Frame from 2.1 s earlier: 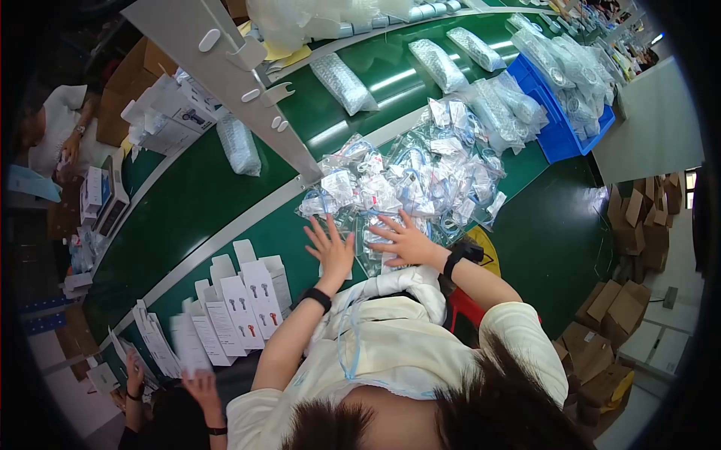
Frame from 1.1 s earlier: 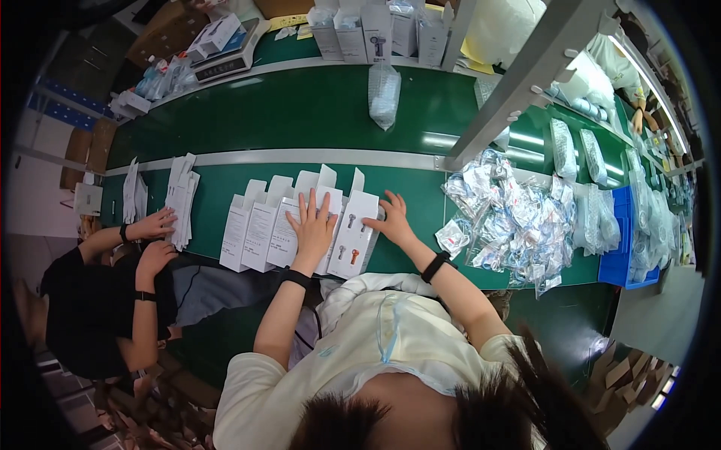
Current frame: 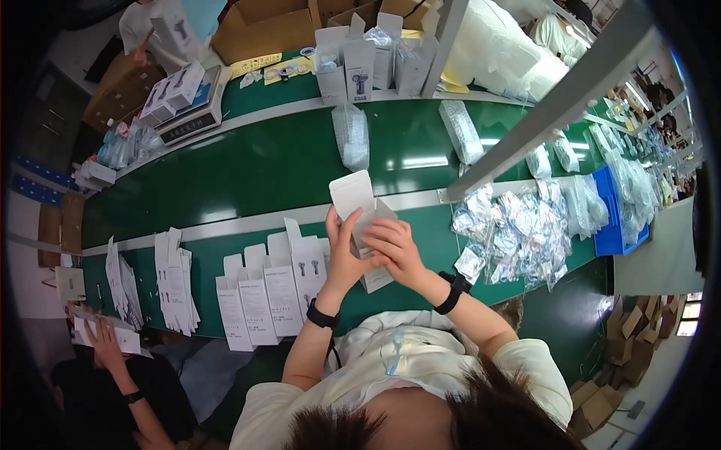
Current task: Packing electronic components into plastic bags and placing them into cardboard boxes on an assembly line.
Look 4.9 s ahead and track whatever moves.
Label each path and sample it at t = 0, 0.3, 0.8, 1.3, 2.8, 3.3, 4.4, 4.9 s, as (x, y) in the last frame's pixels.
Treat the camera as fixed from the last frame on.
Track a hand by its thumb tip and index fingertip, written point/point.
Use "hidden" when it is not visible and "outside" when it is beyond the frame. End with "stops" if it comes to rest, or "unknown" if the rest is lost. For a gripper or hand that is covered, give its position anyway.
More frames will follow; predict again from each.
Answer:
white product box: (367, 231) (348, 201) (356, 218) (390, 223) (380, 227) stops
bubble-wrapped device: (350, 135) (350, 135) (367, 143) (426, 184) (366, 229) (374, 235) hidden hidden
small clear accessory bag: hidden hidden hidden hidden (434, 233) (410, 225) (402, 229) (387, 226)
left hand: (380, 250)/(355, 216) (359, 241)/(328, 219) (375, 252)/(339, 226) (405, 253)/(381, 228) (388, 254)/(371, 224) (385, 250)/(366, 236) (371, 229)/(364, 228) (373, 227)/(365, 224)
right hand: (374, 253)/(371, 240) (355, 137)/(353, 126) (364, 135)/(385, 105) (424, 198)/(484, 180) (433, 230)/(435, 207) (411, 217)/(411, 223) (429, 228)/(440, 216) (395, 259)/(392, 236)

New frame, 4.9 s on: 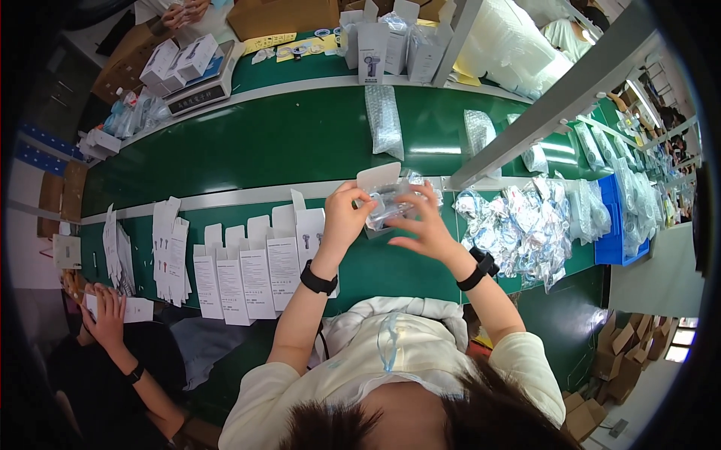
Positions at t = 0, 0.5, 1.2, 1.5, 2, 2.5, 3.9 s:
white product box: (385, 205) (352, 120) (301, 107) stops
white product box: (311, 238) (316, 250) (354, 190) (349, 191) (388, 202) (404, 191) (369, 211)
bubble-wrapped device: (384, 120) (375, 119) (368, 118) (413, 110) (477, 185) (437, 210) hidden
small clear accessory bag: (389, 205) (351, 136) hidden hidden hidden hidden hidden
small clear accessory bag: (419, 183) (419, 183) (419, 183) (419, 183) (419, 183) (419, 183) (379, 219)
left hand: (375, 204)/(367, 200) (330, 245)/(308, 214) (364, 231)/(342, 201) (364, 228)/(340, 197) (384, 218)/(352, 198) (393, 216)/(354, 191) (363, 213)/(354, 215)
right hand: (394, 239)/(393, 215) (342, 166)/(352, 132) (366, 130)/(381, 97) (414, 124)/(453, 84) (413, 181)/(460, 170) (392, 230)/(400, 206) (382, 248)/(380, 228)

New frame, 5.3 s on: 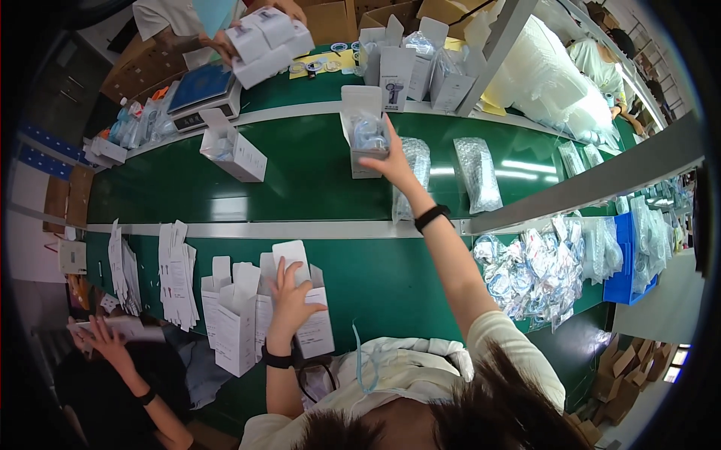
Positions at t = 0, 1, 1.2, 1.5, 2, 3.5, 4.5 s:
white product box: (366, 137) (322, 145) stops
white product box: (306, 306) (360, 263) (355, 259) (360, 248) (374, 230) (383, 255) (320, 137)
bubble-wrapped device: (412, 178) (412, 178) (412, 178) (408, 203) (429, 233) (395, 279) hidden
small clear accessory bag: (367, 135) (322, 136) (322, 136) (322, 136) hidden hidden hidden
small clear accessory bag: hidden hidden hidden hidden hidden (472, 263) (395, 281)
left hand: (319, 310)/(308, 295) (375, 293)/(343, 258) (371, 292)/(339, 259) (373, 280)/(341, 251) (392, 268)/(360, 253) (384, 272)/(372, 269) (296, 309)/(283, 281)
right hand: (366, 155)/(387, 118) (366, 160)/(347, 136) (357, 159)/(345, 137) (406, 203)/(406, 168) (438, 226)/(479, 203) (462, 277)/(483, 255) (422, 282)/(441, 240)

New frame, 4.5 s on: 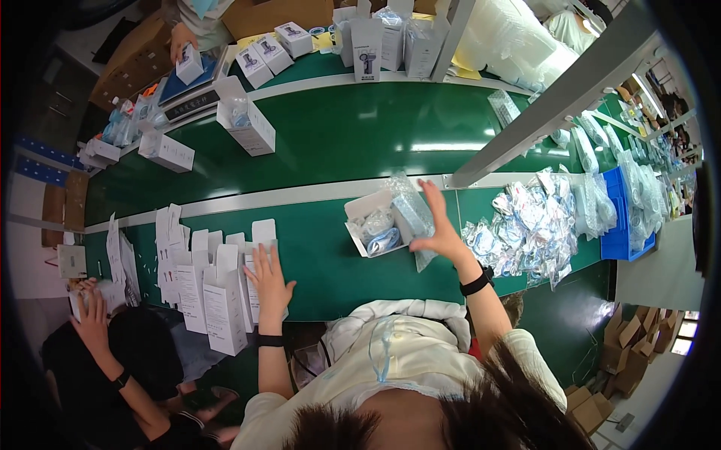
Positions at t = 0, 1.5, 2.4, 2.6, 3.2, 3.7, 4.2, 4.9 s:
white product box: (261, 270) (400, 198) (404, 212) (402, 213) (396, 213) (388, 215) (385, 185) (345, 104)
white product box: hidden (273, 270) (273, 270) (273, 270) (273, 270) (274, 262) (276, 254) (346, 238)
white product box: (224, 308) (224, 308) (224, 308) (224, 308) (224, 308) (224, 308) (243, 261) (318, 201)
bubble-wrapped device: (413, 219) (464, 189) (394, 212) (389, 209) hidden hidden hidden hidden
bubble-wrapped device: (505, 109) (505, 109) (505, 109) (505, 109) (505, 109) (505, 109) (505, 109) (434, 106)
small clear accessory bag: hidden hidden (478, 232) (475, 223) (390, 214) (388, 217) (395, 190) (359, 117)
left hand: (288, 276)/(273, 246) (405, 231)/(379, 199) (387, 231)/(375, 217) (378, 213)/(370, 210) (378, 213)/(373, 204) (291, 256)/(265, 232) (292, 279)/(282, 268) (342, 222)/(321, 194)
right hand: (408, 234)/(422, 190) (481, 187)/(504, 169) (478, 237)/(488, 217) (476, 218)/(505, 198) (414, 237)/(404, 217) (399, 246)/(393, 221) (384, 219)/(401, 172) (412, 111)/(427, 89)

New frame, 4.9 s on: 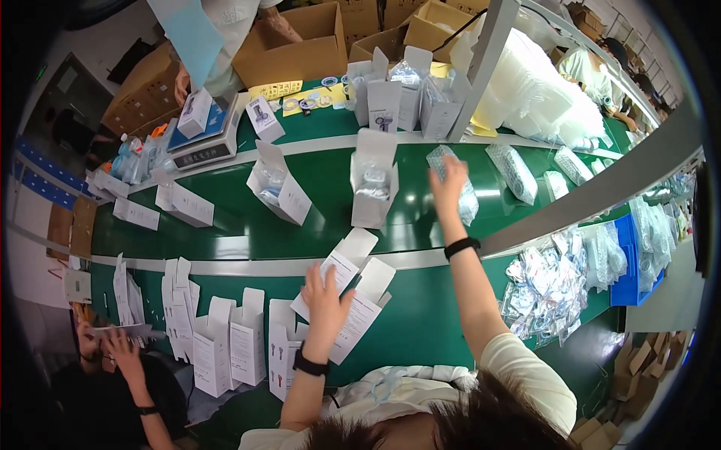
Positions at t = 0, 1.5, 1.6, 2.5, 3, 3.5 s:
white product box: (360, 312) (399, 338) (399, 338) (399, 338) (399, 338) (343, 311)
white product box: (332, 276) (449, 280) (438, 278) (427, 289) (421, 285) (405, 275)
bubble-wrapped device: (453, 183) (523, 308) (523, 327) (466, 359) hidden hidden
small clear accessory bag: hidden hidden hidden (502, 300) (427, 295) (411, 282)
left hand: (356, 296)/(336, 268) (450, 317)/(439, 279) (448, 319)/(435, 283) (426, 305)/(418, 302) (417, 297)/(411, 299) (341, 294)/(330, 266)
right hand: (427, 177)/(443, 154) (510, 293)/(540, 285) (481, 297)/(509, 286) (496, 307)/(509, 300) (426, 320)/(430, 304) (415, 306)/(422, 262)

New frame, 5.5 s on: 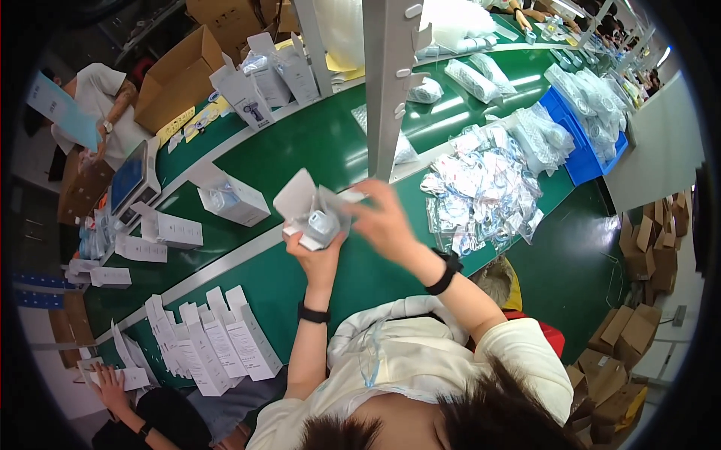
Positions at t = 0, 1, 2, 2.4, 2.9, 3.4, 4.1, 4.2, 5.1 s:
white product box: (310, 214) (303, 241) (310, 243) (260, 187) (230, 173) stops
white product box: (252, 340) (252, 340) (252, 340) (261, 310) (273, 282) (273, 282) (305, 254) (319, 245) (313, 236)
bubble-wrapped device: (389, 137) (389, 137) (389, 137) (389, 137) (389, 137) (322, 155) (365, 214) (368, 203) (313, 236)
small clear accessory bag: hidden (316, 235) (318, 246) (282, 192) (255, 170) hidden hidden hidden hidden
left hand: (339, 234)/(297, 232) (303, 247)/(293, 249) (258, 296)/(230, 284) (282, 318)/(257, 297) (281, 224)/(260, 198) (271, 184)/(264, 168) (332, 268)/(296, 237) (342, 263)/(307, 234) (348, 250)/(306, 246)
right hand: (362, 212)/(357, 193) (320, 254)/(316, 251) (343, 265)/(328, 234) (289, 219)/(281, 174) (301, 171)/(301, 136) (337, 163)/(339, 130) (380, 194)/(379, 164) (382, 186)/(391, 156) (347, 254)/(330, 230)

